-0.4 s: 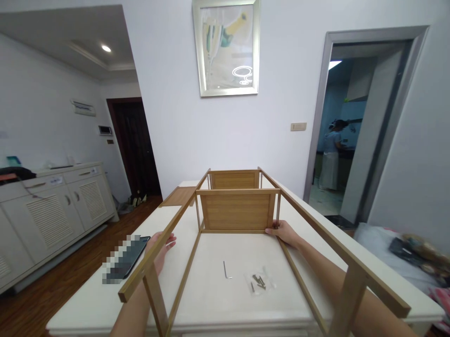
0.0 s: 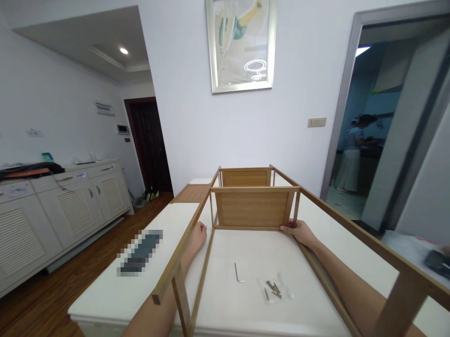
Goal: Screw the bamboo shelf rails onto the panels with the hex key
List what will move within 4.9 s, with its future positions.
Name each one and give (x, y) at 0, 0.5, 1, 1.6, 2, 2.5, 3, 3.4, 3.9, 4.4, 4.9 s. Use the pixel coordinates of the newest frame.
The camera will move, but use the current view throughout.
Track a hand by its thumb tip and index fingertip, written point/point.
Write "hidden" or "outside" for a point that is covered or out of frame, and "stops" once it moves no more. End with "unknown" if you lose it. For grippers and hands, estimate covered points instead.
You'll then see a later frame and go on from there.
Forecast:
left hand: (208, 225)/(205, 224) (206, 230)/(208, 232) (206, 233)/(208, 235) (206, 234)/(211, 229) (207, 233)/(210, 235) stops
right hand: (280, 227)/(280, 226) (281, 229)/(282, 229) (281, 231)/(281, 228) (281, 230)/(282, 228) (281, 230)/(281, 228) (281, 229)/(281, 229) (282, 233)/(279, 227) stops

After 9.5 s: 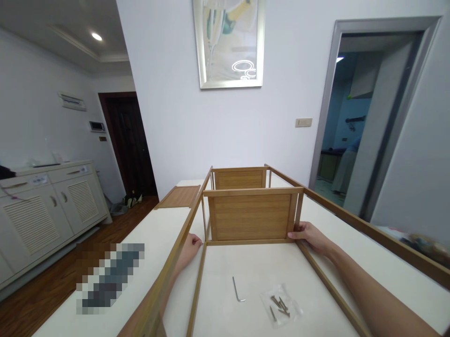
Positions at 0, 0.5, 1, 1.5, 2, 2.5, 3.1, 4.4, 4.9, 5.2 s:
left hand: (198, 240)/(202, 242) (199, 244)/(204, 244) (198, 238)/(202, 242) (199, 243)/(204, 243) (199, 240)/(204, 240) (200, 240)/(205, 243) (201, 238)/(205, 243) (201, 240)/(204, 239) (201, 238)/(205, 241) (204, 233)/(207, 235)
right hand: (288, 234)/(283, 230) (291, 236)/(284, 232) (292, 236)/(285, 229) (289, 232)/(286, 228) (289, 232)/(284, 226) (288, 231)/(284, 227) (288, 231)/(285, 227) (287, 230)/(289, 227) (282, 230)/(286, 227) (281, 226)/(284, 222)

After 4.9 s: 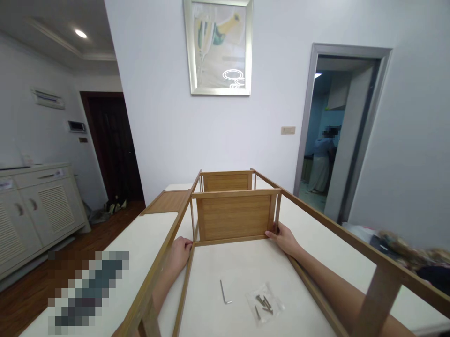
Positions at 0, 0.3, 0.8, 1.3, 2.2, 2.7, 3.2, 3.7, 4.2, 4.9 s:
left hand: (189, 242)/(192, 245) (192, 237)/(195, 239) (196, 237)/(193, 233) (197, 235)/(194, 231) (192, 238)/(195, 240) (191, 238)/(193, 240) (190, 239)/(192, 240) (191, 237)/(193, 241) stops

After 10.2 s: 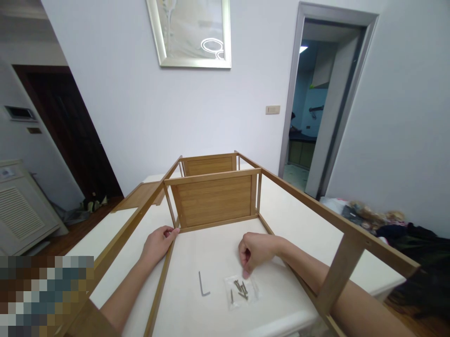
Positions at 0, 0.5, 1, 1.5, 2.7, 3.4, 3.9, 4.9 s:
clear plastic bag of screws: (241, 289) (230, 284) (231, 284) (232, 284) (230, 279) hidden hidden hidden
small metal screw: hidden hidden hidden (228, 280) (230, 279) hidden hidden (228, 259)
right hand: (245, 280)/(246, 269) (233, 273)/(236, 262) (233, 286)/(223, 274) (228, 276)/(223, 277) (231, 281)/(224, 276) (228, 280)/(223, 273) (230, 280)/(223, 275) (231, 262)/(228, 258)

